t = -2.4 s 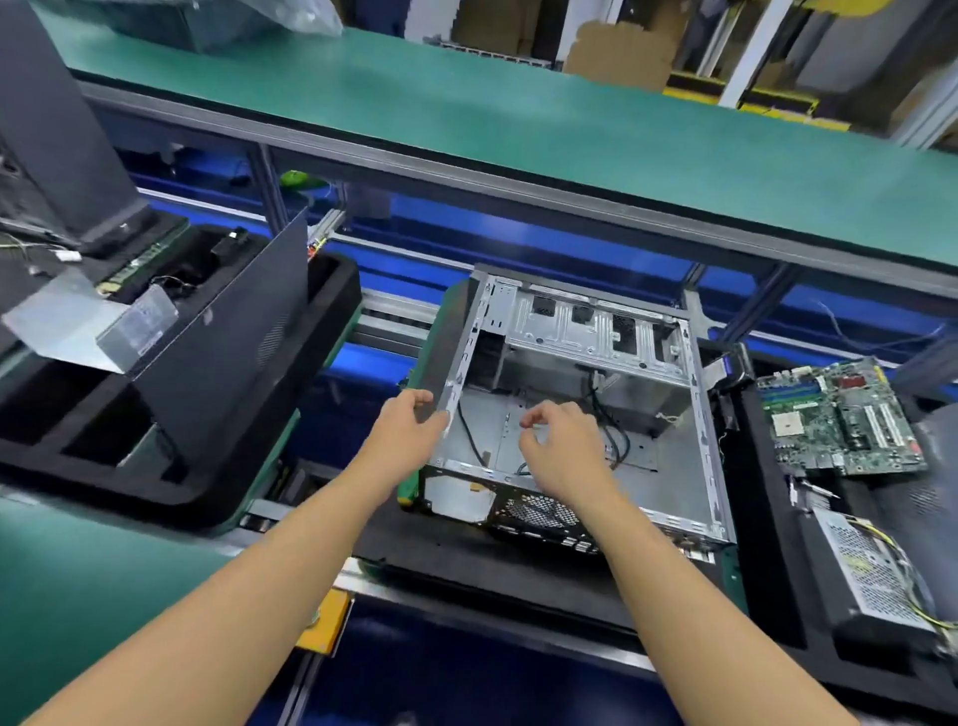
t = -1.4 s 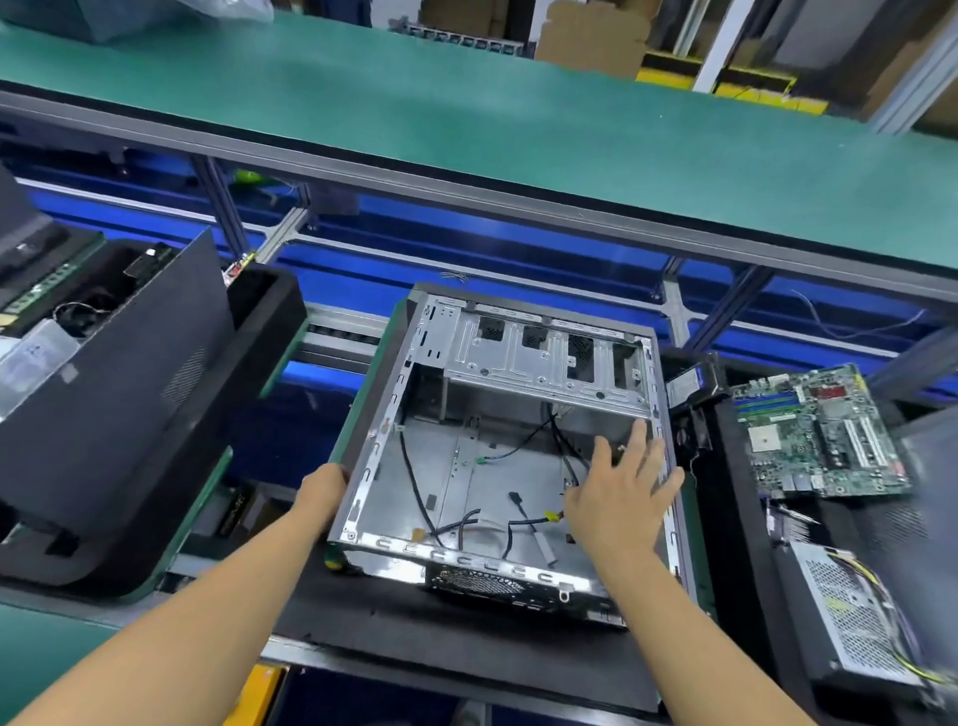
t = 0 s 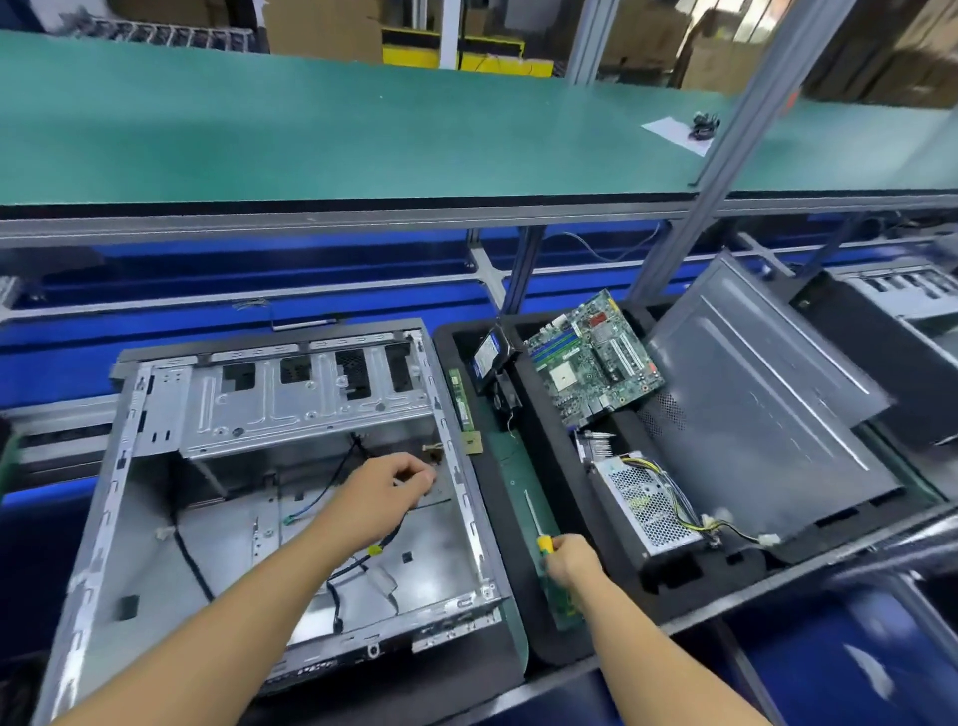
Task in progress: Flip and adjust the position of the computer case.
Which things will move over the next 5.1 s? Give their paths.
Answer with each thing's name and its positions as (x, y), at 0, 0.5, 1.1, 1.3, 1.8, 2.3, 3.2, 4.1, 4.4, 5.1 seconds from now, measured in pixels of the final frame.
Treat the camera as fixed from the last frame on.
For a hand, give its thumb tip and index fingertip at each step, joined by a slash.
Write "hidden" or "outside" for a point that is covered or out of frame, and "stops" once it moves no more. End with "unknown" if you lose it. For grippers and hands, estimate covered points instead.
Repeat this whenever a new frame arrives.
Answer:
open metal computer case: (284, 501) (284, 501) (298, 506) (294, 511) (275, 502) (232, 516) (240, 497) (246, 485) (209, 488) (209, 489)
left hand: (431, 468)/(433, 481) (410, 470)/(418, 470) (131, 510)/(97, 427) (122, 527)/(75, 449) (112, 508)/(52, 454) (124, 530)/(53, 583) (152, 499)/(68, 447) (134, 487)/(82, 439) (102, 515)/(30, 469) (113, 440)/(36, 402)
right hand: (546, 558)/(547, 557) (541, 534)/(541, 527) (449, 456)/(447, 419) (440, 424)/(432, 398) (418, 479)/(441, 406) (404, 403)/(388, 348) (388, 456)/(402, 409) (427, 433)/(434, 376) (390, 389)/(368, 329) (241, 518)/(311, 535)

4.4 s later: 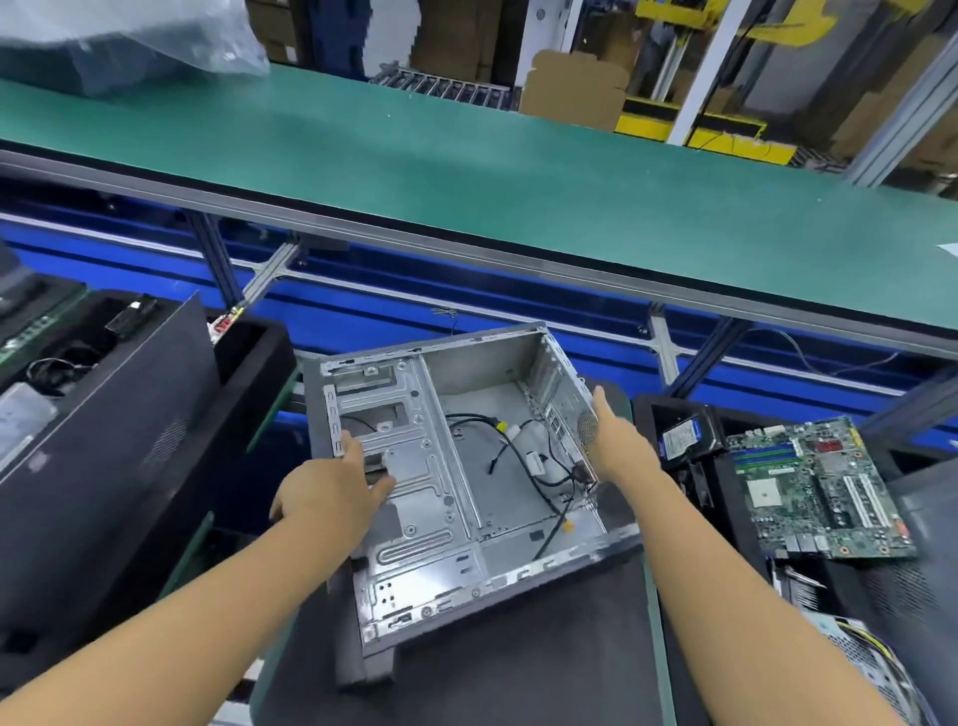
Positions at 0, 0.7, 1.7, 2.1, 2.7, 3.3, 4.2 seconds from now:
open metal computer case: (464, 482) (473, 483) (466, 489) (487, 469) (460, 474) (492, 404) (504, 384)
left hand: (384, 470)/(352, 415) (409, 415)/(357, 364) (372, 403)/(346, 433) (377, 411)/(349, 431) (365, 421)/(359, 427) (389, 372)/(390, 369) (404, 411)/(390, 418)
right hand: (611, 449)/(605, 386) (481, 518)/(527, 559) (591, 517)/(606, 504) (599, 465)/(614, 456) (598, 484)/(614, 472) (627, 423)/(623, 415) (619, 469)/(618, 468)

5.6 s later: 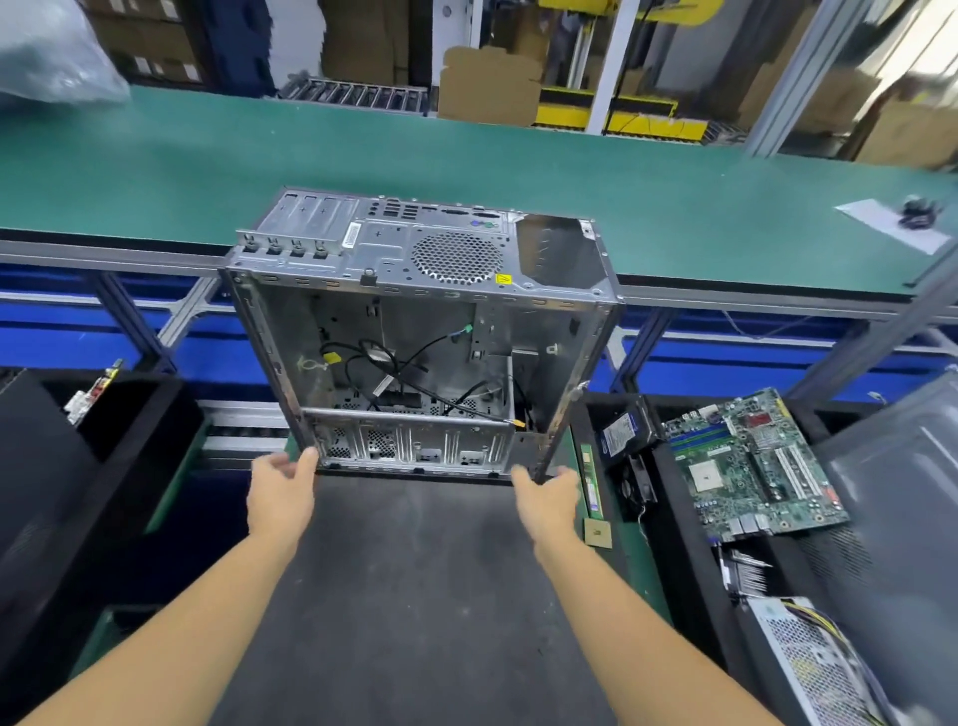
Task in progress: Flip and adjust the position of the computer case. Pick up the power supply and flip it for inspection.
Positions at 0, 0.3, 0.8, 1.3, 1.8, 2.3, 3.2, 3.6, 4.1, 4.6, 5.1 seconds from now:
grey power supply with cables: (808, 666) (808, 666) (808, 666) (808, 666) (781, 649) (775, 637) (492, 586) (423, 566) (404, 561) (414, 594) (409, 571)
left hand: (311, 446)/(294, 461) (383, 492)/(419, 518) (543, 619)/(562, 574) (577, 664)/(593, 674) (662, 633)/(674, 637) (663, 631)/(668, 633) (489, 547)/(486, 590) (392, 571)/(378, 549) (366, 556)/(380, 561) (383, 568)/(392, 593) (366, 566)/(374, 567)
right hand: (516, 467)/(550, 472) (449, 512)/(448, 493) (586, 585)/(537, 578) (768, 721)/(767, 705) (783, 694)/(856, 649) (787, 680)/(845, 619) (499, 641)/(472, 589) (453, 708)/(419, 631) (525, 655)/(518, 655) (497, 572)/(451, 593) (430, 608)/(456, 566)

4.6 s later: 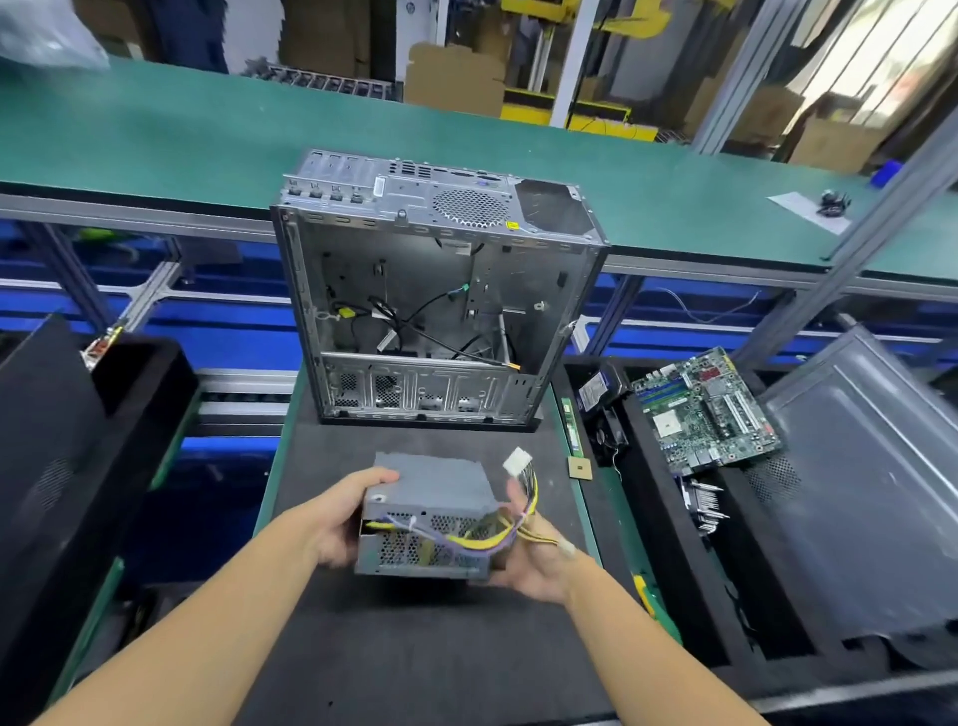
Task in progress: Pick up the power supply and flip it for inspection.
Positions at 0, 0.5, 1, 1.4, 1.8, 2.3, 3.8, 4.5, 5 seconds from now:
grey power supply with cables: (427, 516) (417, 498) (441, 505) (469, 512) (441, 524) (487, 536) (445, 504) (472, 510) (457, 513)
left hand: (406, 483)/(412, 508) (388, 485)/(392, 491) (423, 432)/(393, 480) (442, 461)/(412, 480) (412, 446)/(377, 485) (463, 530)/(443, 457) (407, 552)/(412, 426) (420, 520)/(414, 440) (411, 459)/(397, 441)
right hand: (506, 481)/(463, 508) (449, 515)/(465, 488) (487, 502)/(460, 516) (505, 514)/(468, 546) (483, 530)/(441, 564) (512, 551)/(497, 572) (461, 525)/(458, 421) (504, 518)/(512, 439) (490, 475)/(507, 446)

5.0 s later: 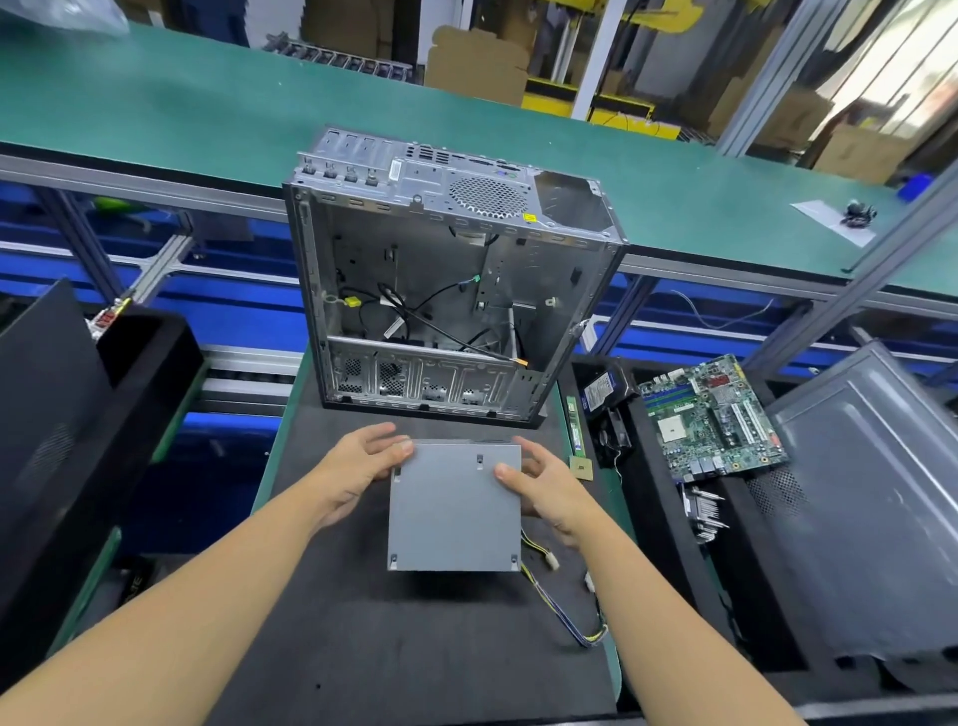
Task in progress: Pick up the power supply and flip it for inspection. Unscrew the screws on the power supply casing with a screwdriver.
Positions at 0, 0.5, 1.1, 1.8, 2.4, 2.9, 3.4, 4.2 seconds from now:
grey power supply with cables: (455, 506) (443, 473) (433, 493) (437, 528) stops
green and yellow screwdriver: (641, 607) (641, 607) (641, 607) (641, 607) (653, 591) (660, 581) (651, 575) (566, 446)
left hand: (412, 449)/(400, 430) (390, 481)/(391, 412) (394, 478)/(398, 487) (407, 511)/(376, 507) (570, 531)/(554, 489) (576, 543)/(574, 531) (566, 542)/(567, 529) (487, 514)/(470, 462)
right hand: (491, 470)/(510, 442) (470, 501)/(492, 422) (504, 538)/(473, 480) (488, 547)/(468, 484) (639, 570)/(623, 560) (641, 601)/(640, 581) (633, 602)/(628, 581) (570, 487)/(531, 417)

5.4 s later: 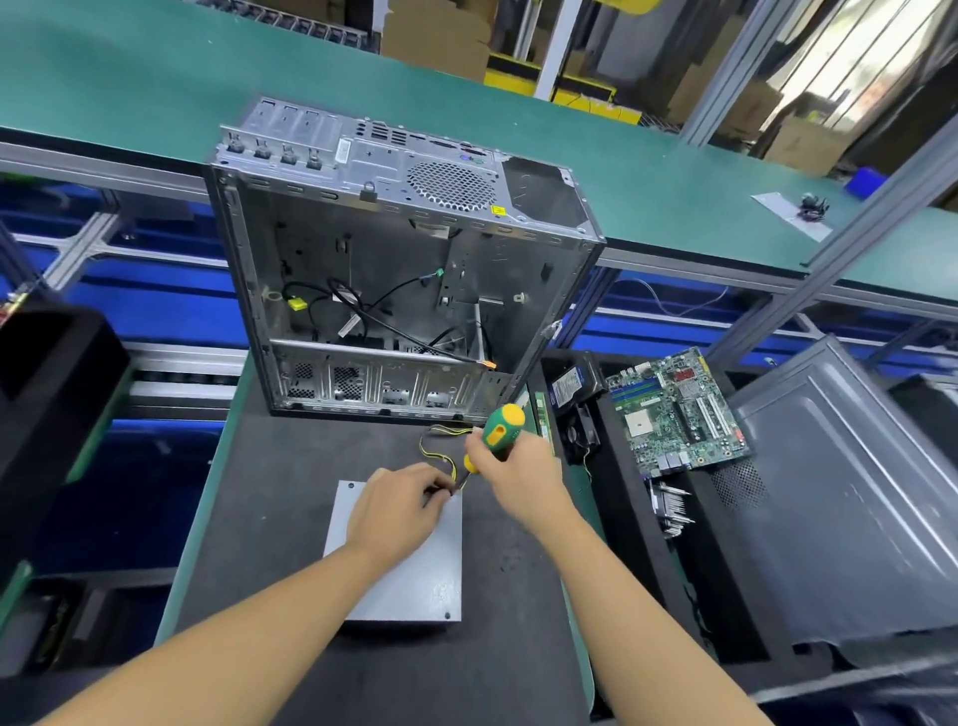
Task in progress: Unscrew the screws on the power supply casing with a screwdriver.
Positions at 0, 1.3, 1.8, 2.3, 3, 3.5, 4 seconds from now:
green and yellow screwdriver: (494, 439) (466, 439) (474, 442) (471, 447) (468, 441) (468, 451) (472, 457)
left hand: (442, 489)/(450, 489) (453, 483)/(460, 476) (453, 486)/(460, 475) (453, 489)/(457, 469) (438, 491)/(456, 484) stops
right hand: (470, 436)/(494, 469) (453, 394)/(501, 405) (462, 409)/(497, 415) (440, 422)/(453, 391) (491, 423)/(452, 399) (448, 422)/(454, 415) (458, 401)/(504, 407)

